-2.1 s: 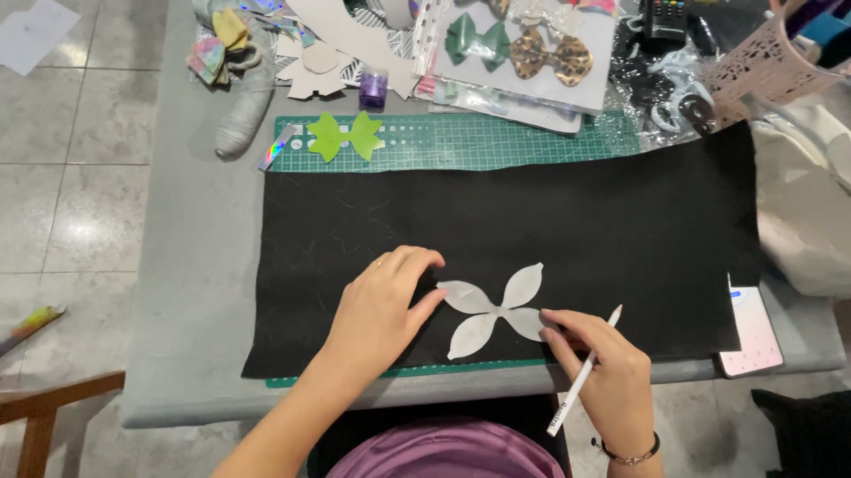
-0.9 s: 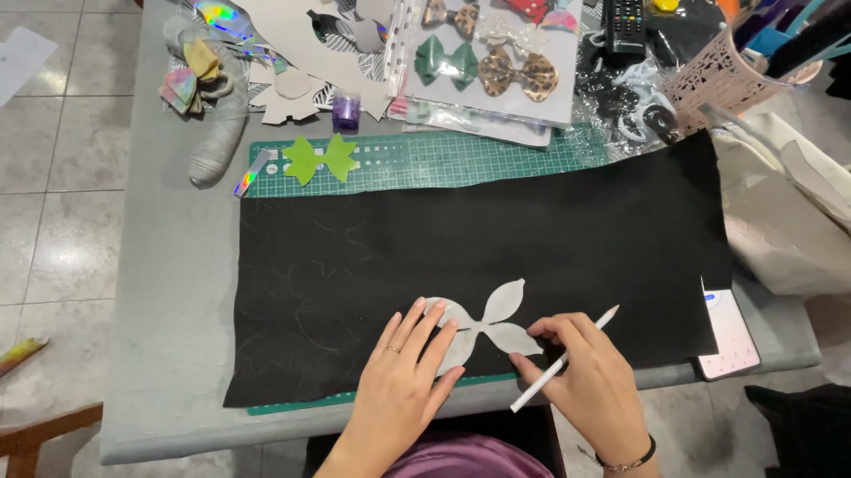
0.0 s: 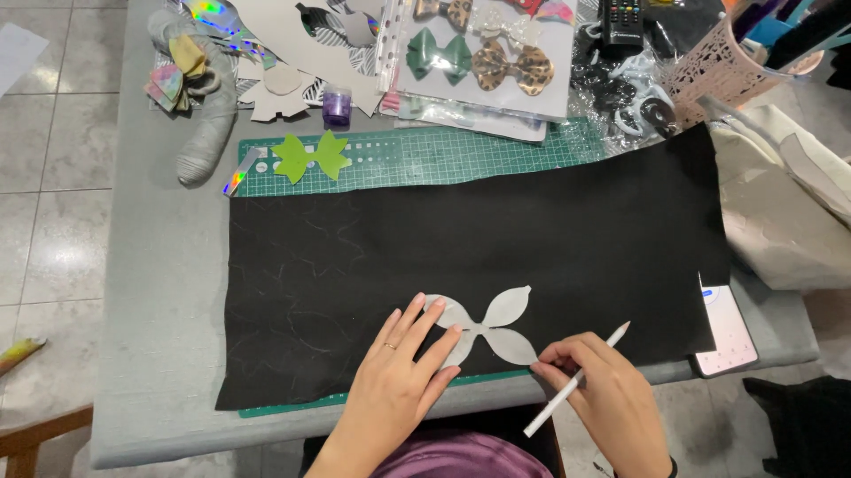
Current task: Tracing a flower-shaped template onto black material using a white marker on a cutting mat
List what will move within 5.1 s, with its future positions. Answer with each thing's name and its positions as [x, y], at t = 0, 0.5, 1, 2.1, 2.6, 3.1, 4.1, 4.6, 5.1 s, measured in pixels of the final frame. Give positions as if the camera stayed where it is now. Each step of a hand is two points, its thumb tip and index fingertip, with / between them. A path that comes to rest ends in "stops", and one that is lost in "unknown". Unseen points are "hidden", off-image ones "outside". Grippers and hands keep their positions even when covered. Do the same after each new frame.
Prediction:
white flower-shaped template: [479, 328] [478, 328] [464, 329] [460, 327] [475, 333] [472, 335] [470, 328] [470, 323] [472, 320]
white marker pencil: [577, 378] [583, 376] [511, 366] [514, 359] [563, 321] [537, 318] [500, 336] [490, 343] [489, 337]
left hand: [455, 365]/[458, 332] [360, 343]/[359, 309] [416, 393]/[416, 362] [435, 352]/[451, 342] [447, 373]/[462, 347] [462, 405]/[468, 357] [479, 423]/[470, 362] stops
right hand: [537, 369]/[544, 367] [534, 375]/[552, 357] [480, 349]/[456, 334] [475, 360]/[458, 331] [509, 316]/[504, 311] [488, 330]/[505, 320] [462, 344]/[469, 342] [454, 347]/[452, 344] [455, 345]/[454, 341]

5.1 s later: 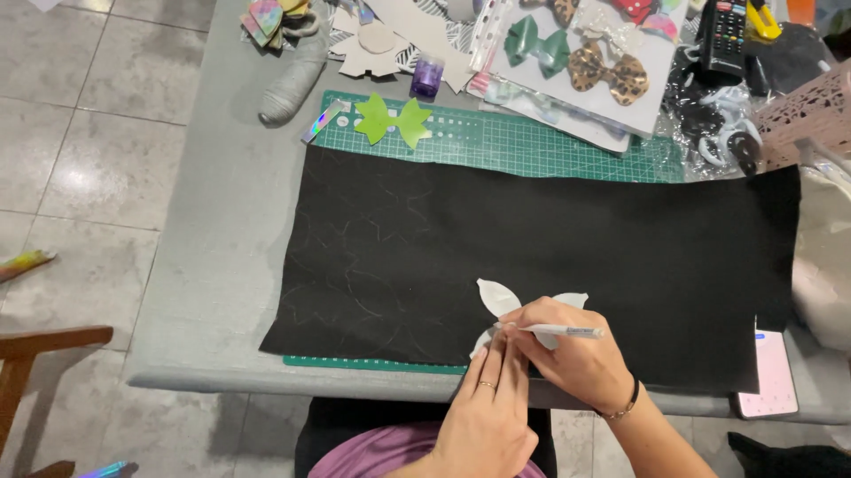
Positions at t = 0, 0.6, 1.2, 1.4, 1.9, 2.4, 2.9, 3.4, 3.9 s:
white flower-shaped template: [515, 313] [521, 312] [522, 312] [523, 312] [523, 311] [527, 322] [536, 319] stops
white marker pencil: [552, 329] [526, 345] [535, 348] [528, 350] [524, 347] [696, 297] [635, 342] [557, 351] [558, 360]
left hand: [517, 417]/[518, 347] [524, 421]/[523, 364] [527, 419]/[523, 358] [525, 419]/[523, 371] [526, 421]/[523, 371] [506, 380]/[519, 340] [506, 343]/[502, 338] [503, 349]/[505, 338] [500, 350]/[504, 340]
right hand: [513, 331]/[513, 327] [490, 351]/[497, 350] [492, 350]/[503, 351] [490, 356]/[503, 355] [486, 360]/[492, 353] [617, 300]/[650, 295] [575, 350]/[594, 339] [502, 350]/[525, 349] [503, 352]/[521, 353]

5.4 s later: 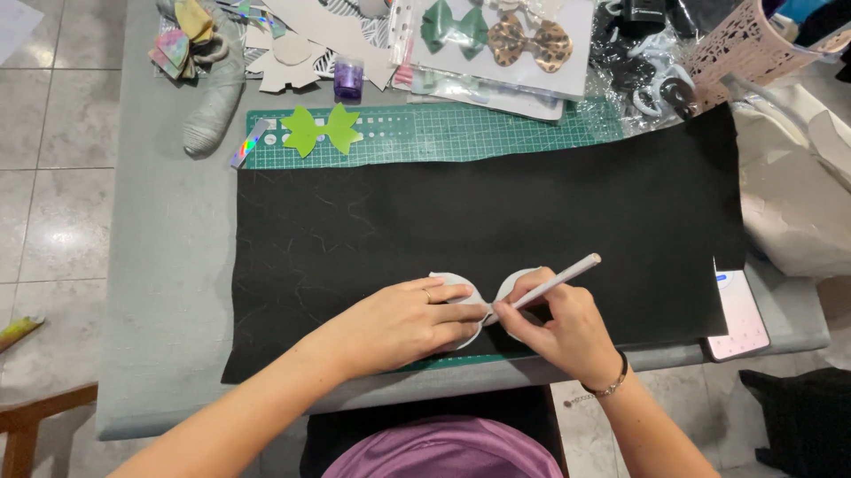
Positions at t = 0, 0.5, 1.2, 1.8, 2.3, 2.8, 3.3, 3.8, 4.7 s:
white marker pencil: [543, 288] [544, 286] [547, 292] [541, 297] [530, 334] [625, 314] [580, 368] [607, 369] [566, 349]
left hand: [462, 345]/[476, 329] [463, 343]/[476, 329] [463, 343]/[474, 331] [462, 341]/[476, 329] [461, 341]/[472, 332] [466, 335]/[469, 329] [473, 307]/[502, 313] [480, 326]/[518, 323] [476, 330]/[518, 326]
right hand: [498, 307]/[516, 300] [499, 306]/[516, 300] [502, 300]/[520, 300] [500, 302]/[513, 304] [482, 337]/[494, 336] [551, 314]/[580, 309] [558, 329]/[535, 333] [569, 334]/[547, 325] [519, 338]/[530, 339]

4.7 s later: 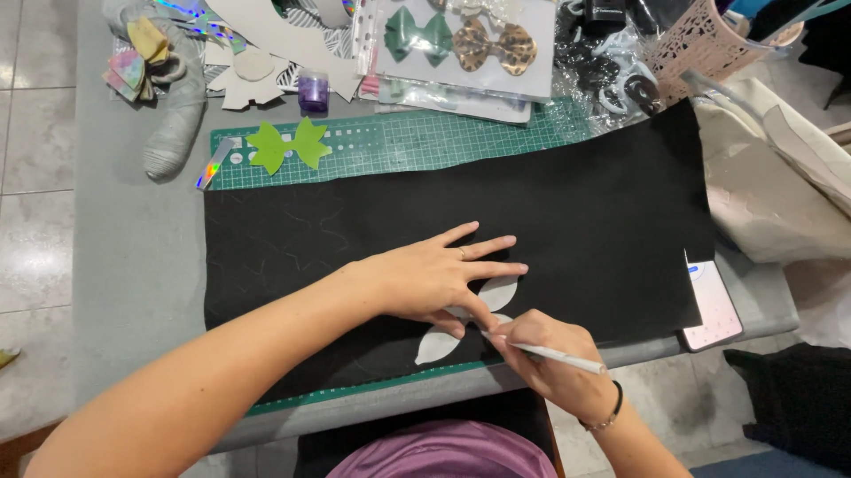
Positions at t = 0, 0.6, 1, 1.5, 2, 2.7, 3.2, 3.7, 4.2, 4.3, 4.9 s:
white marker pencil: [545, 352] [567, 354] [563, 350] [670, 318] [593, 331] [597, 329] [602, 327] [609, 319] [612, 313] [632, 304] [587, 296]
left hand: [457, 337]/[498, 331] [457, 336]/[495, 329] [463, 329]/[497, 330] [456, 343]/[494, 329] [474, 370]/[510, 343] [482, 372]/[509, 346] [476, 381]/[502, 351] [501, 383]/[537, 341] [511, 397]/[536, 339] stops
right hand: [499, 343]/[509, 343] [517, 353]/[531, 349] [514, 351]/[527, 347] [598, 325]/[627, 319] [538, 343]/[564, 335] [550, 339]/[563, 336] [552, 338]/[566, 344] [557, 329]/[583, 329] [559, 325]/[581, 327] [578, 314]/[601, 314] [538, 302]/[559, 296]

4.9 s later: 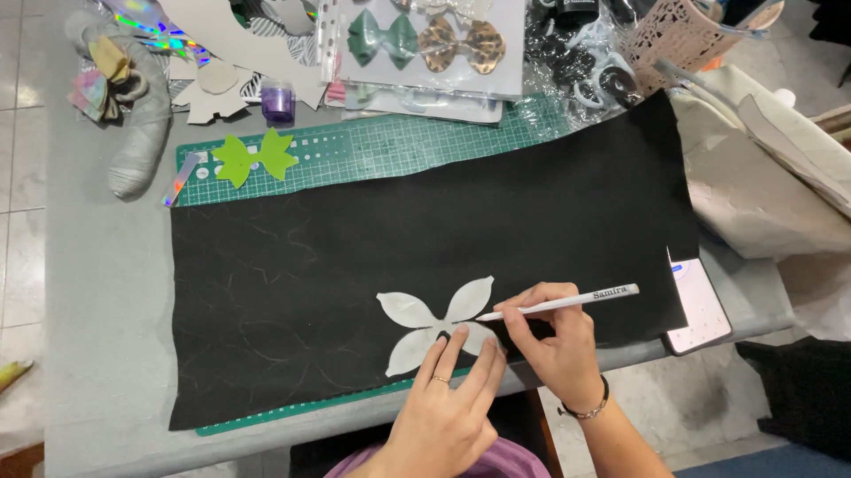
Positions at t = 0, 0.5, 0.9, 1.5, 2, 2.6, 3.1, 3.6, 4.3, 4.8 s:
white marker pencil: [557, 303] [586, 284] [556, 259] [520, 305] [562, 271] [498, 302] [512, 298] [528, 271] [524, 285] [525, 300]
left hand: [482, 405]/[502, 353] [479, 408]/[503, 352] [479, 412]/[503, 355] [482, 418]/[506, 362] [478, 421]/[504, 356] [481, 415]/[498, 365] [480, 410]/[500, 358] [483, 405]/[501, 360] [484, 411]/[499, 361] [477, 405]/[459, 333]
right hand: [508, 311]/[529, 304] [536, 294]/[557, 287] [526, 272]/[533, 271] [502, 335]/[502, 321] [518, 288]/[534, 281] [479, 330]/[485, 322] [495, 321]/[498, 313] [512, 289]/[514, 295] [502, 314]/[504, 315] [500, 329]/[499, 329]

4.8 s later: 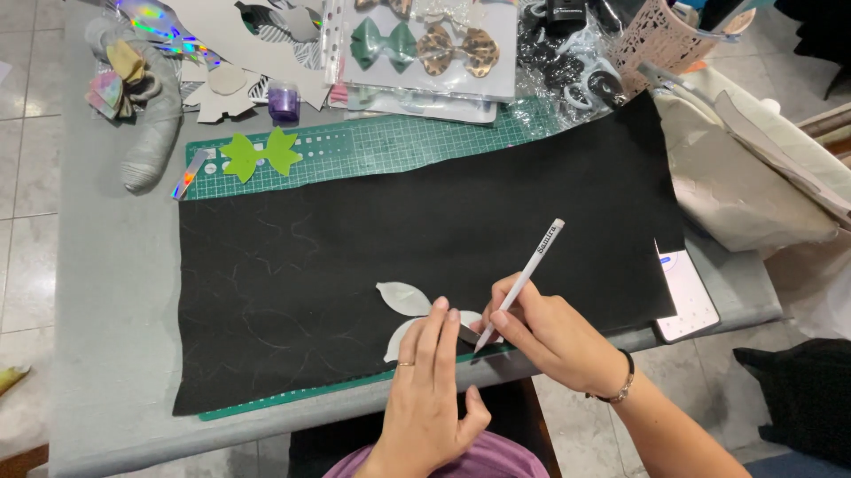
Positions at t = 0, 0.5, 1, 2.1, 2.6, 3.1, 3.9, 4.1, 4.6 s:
white marker pencil: [519, 285] [533, 275] [530, 277] [523, 291] [539, 316] [543, 329] [551, 350] [556, 354] [564, 364]
left hand: [473, 389]/[455, 317] [476, 383]/[472, 322] [482, 390]/[473, 323] [480, 393]/[472, 325] [483, 390]/[477, 329] [479, 388]/[479, 329] [482, 394]/[486, 334] stops
right hand: [494, 313]/[494, 315] [509, 298]/[506, 304] [487, 287]/[502, 288] [479, 299]/[493, 300] [487, 307]/[489, 323] [498, 319]/[513, 327] [507, 330]/[525, 335] [508, 333]/[522, 357] [518, 340]/[535, 362]

